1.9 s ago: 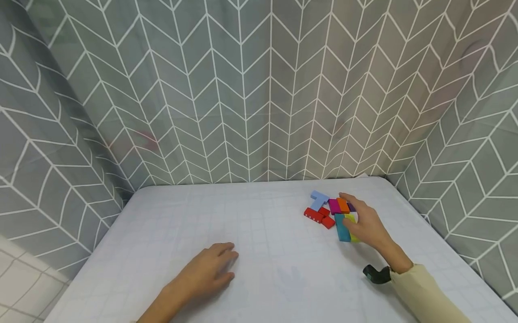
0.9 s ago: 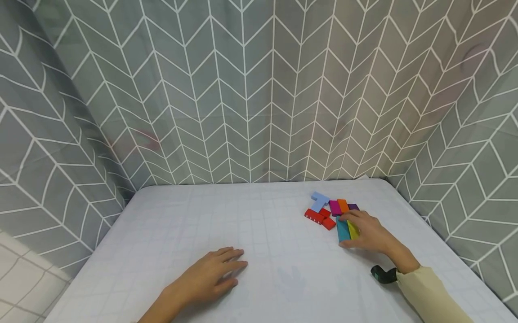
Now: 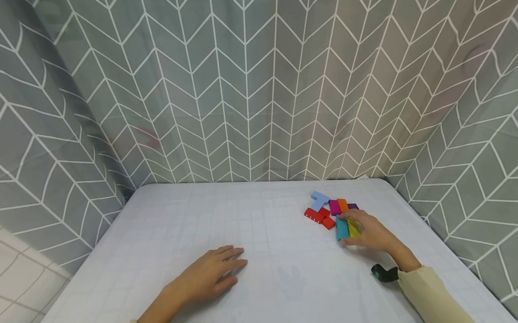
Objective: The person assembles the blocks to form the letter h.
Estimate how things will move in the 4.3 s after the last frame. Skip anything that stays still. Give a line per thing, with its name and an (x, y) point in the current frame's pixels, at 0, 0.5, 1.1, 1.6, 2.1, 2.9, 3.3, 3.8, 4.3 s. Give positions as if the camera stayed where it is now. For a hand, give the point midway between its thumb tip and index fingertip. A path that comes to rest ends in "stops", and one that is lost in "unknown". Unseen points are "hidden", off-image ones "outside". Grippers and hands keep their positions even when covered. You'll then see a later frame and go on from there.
teal rectangular block: (342, 229) (340, 225) (331, 226) (325, 227) (321, 229) (316, 233) (314, 235) (309, 240) (304, 246)
right hand: (340, 232) (337, 229) (327, 229) (320, 231) (317, 232) (312, 238) (310, 238) (305, 244) (300, 250)

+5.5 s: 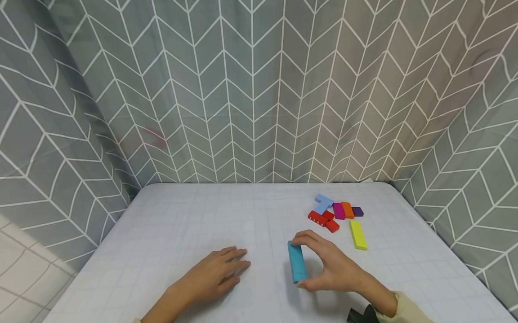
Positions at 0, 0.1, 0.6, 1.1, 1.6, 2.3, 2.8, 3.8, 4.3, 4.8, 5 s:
teal rectangular block: (297, 262) (296, 263) (293, 268) (290, 273) (285, 280) (279, 287) (278, 290) (275, 293) stops
right hand: (291, 267) (290, 267) (287, 272) (283, 277) (279, 284) (273, 290) (270, 292) (268, 296) (267, 299) stops

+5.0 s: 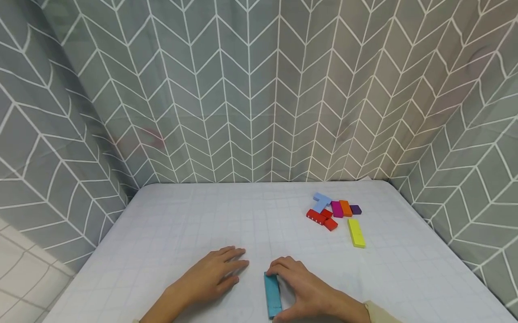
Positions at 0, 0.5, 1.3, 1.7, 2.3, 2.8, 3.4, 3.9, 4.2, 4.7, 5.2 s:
right hand: (265, 300) (265, 300) (273, 295) (286, 276) (309, 247) (326, 235) (340, 230) (346, 235) (349, 237) stops

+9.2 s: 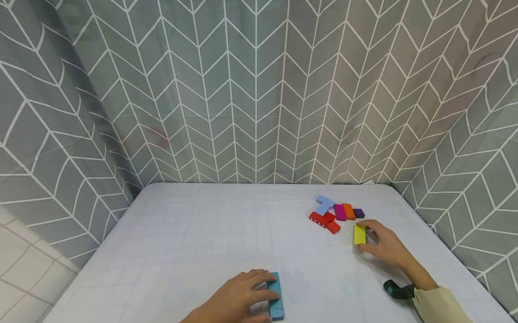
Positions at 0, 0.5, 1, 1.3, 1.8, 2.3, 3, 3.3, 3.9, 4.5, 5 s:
yellow rectangular block: (360, 235) (360, 235) (360, 235) (360, 235) (359, 234) (354, 231) (331, 234) (318, 238) (303, 241) (287, 244) (278, 247)

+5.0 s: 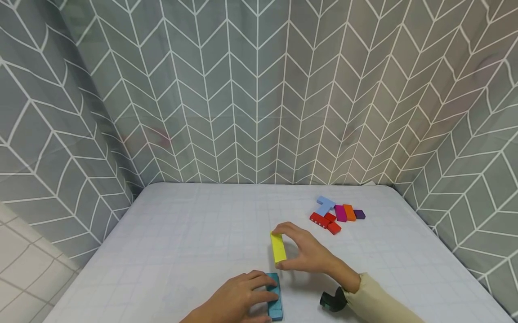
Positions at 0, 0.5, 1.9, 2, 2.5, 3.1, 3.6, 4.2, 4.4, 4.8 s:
yellow rectangular block: (278, 248) (274, 252) (271, 257) stops
left hand: (276, 312) (276, 312) (275, 312) (275, 313) (275, 313) (276, 313) (276, 313) (275, 295) stops
right hand: (271, 252) (267, 256) (266, 261) (266, 261) (265, 260) (265, 260) (265, 260) (284, 235) (297, 231) (320, 223)

